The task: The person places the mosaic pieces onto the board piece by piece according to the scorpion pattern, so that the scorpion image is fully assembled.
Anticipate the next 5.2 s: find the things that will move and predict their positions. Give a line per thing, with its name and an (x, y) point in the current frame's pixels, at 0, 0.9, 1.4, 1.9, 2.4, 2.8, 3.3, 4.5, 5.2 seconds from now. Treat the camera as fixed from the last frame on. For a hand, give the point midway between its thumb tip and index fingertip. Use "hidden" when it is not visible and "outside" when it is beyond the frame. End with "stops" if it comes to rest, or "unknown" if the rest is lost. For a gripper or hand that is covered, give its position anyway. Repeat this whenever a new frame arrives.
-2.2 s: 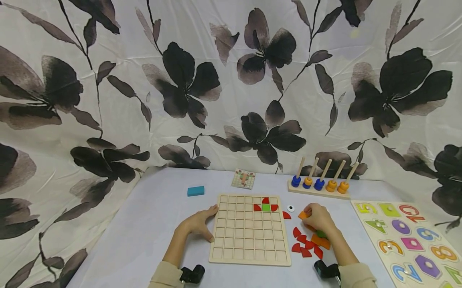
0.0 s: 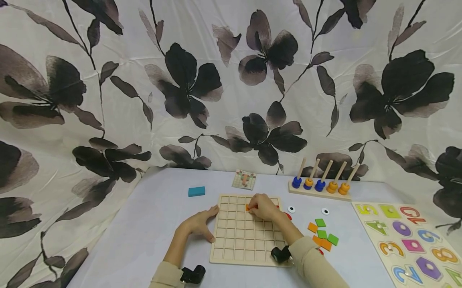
red quarter-circle tile: (289, 216) (289, 216) (289, 216) (289, 216) (289, 216) (289, 216) (287, 215) (246, 201) (241, 207)
right hand: (242, 208) (303, 210) (317, 216) (315, 221) (306, 216) (283, 213) (278, 216) (242, 198) (234, 205)

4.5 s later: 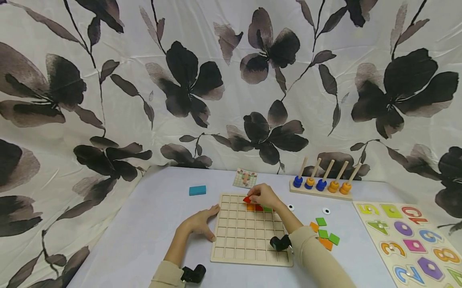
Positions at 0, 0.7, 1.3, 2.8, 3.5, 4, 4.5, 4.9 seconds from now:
green square tile: (321, 222) (321, 222) (321, 222) hidden (321, 218) (321, 218) (321, 217) (309, 209)
right hand: (242, 197) (235, 204) (236, 205) (308, 224) (312, 224) (319, 222) (310, 217) (299, 208)

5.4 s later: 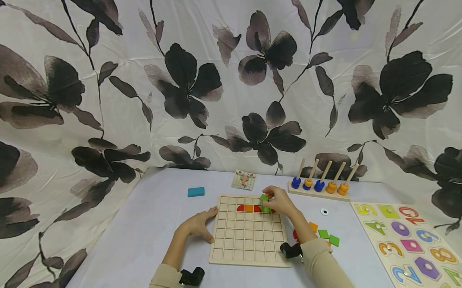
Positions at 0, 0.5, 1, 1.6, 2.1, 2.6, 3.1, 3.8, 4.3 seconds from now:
green square tile: (264, 198) (236, 202) (231, 205) stops
right hand: (256, 197) (228, 201) (223, 205) (228, 206) (256, 206) (294, 213) (321, 224) (325, 233) (320, 231)

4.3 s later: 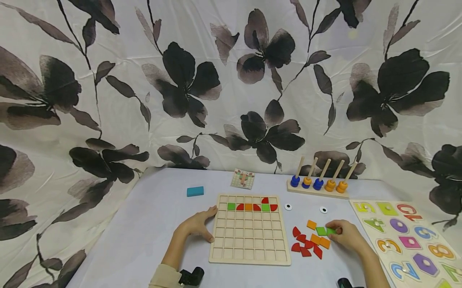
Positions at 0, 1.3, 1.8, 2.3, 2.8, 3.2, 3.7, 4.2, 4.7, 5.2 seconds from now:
red quarter-circle tile: (296, 231) (295, 231) (291, 229) (253, 202) (223, 197) (222, 203) stops
right hand: (319, 229) (287, 230) (283, 228) (248, 200) (218, 195) (217, 201) (216, 205) (219, 202) (260, 193) (286, 201)

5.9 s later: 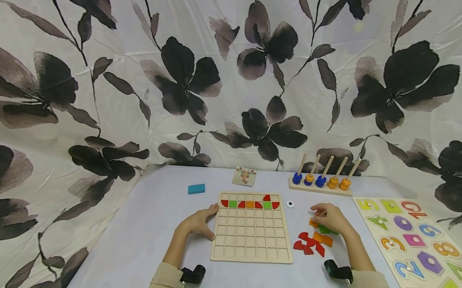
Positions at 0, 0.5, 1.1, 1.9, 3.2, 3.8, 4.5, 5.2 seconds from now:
red triangle tile: (322, 252) (322, 252) (322, 252) (320, 250) (322, 246) (272, 189) (272, 187) (305, 207)
right hand: (303, 214) (317, 237) (318, 239) (311, 246) (312, 245) (263, 187) (264, 185) (298, 205)

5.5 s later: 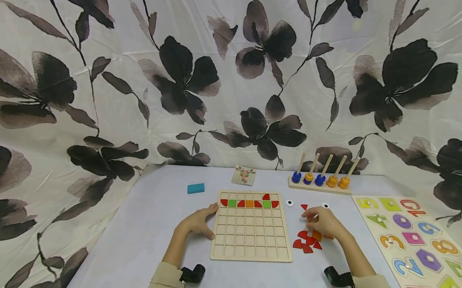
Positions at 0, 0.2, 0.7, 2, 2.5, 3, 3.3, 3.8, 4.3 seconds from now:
red quarter-circle tile: (297, 244) (297, 244) (297, 246) (245, 189) (233, 190) (231, 195) stops
right hand: (296, 221) (292, 241) (290, 247) (239, 186) (227, 186) (223, 189) (222, 192) (224, 192) (224, 196)

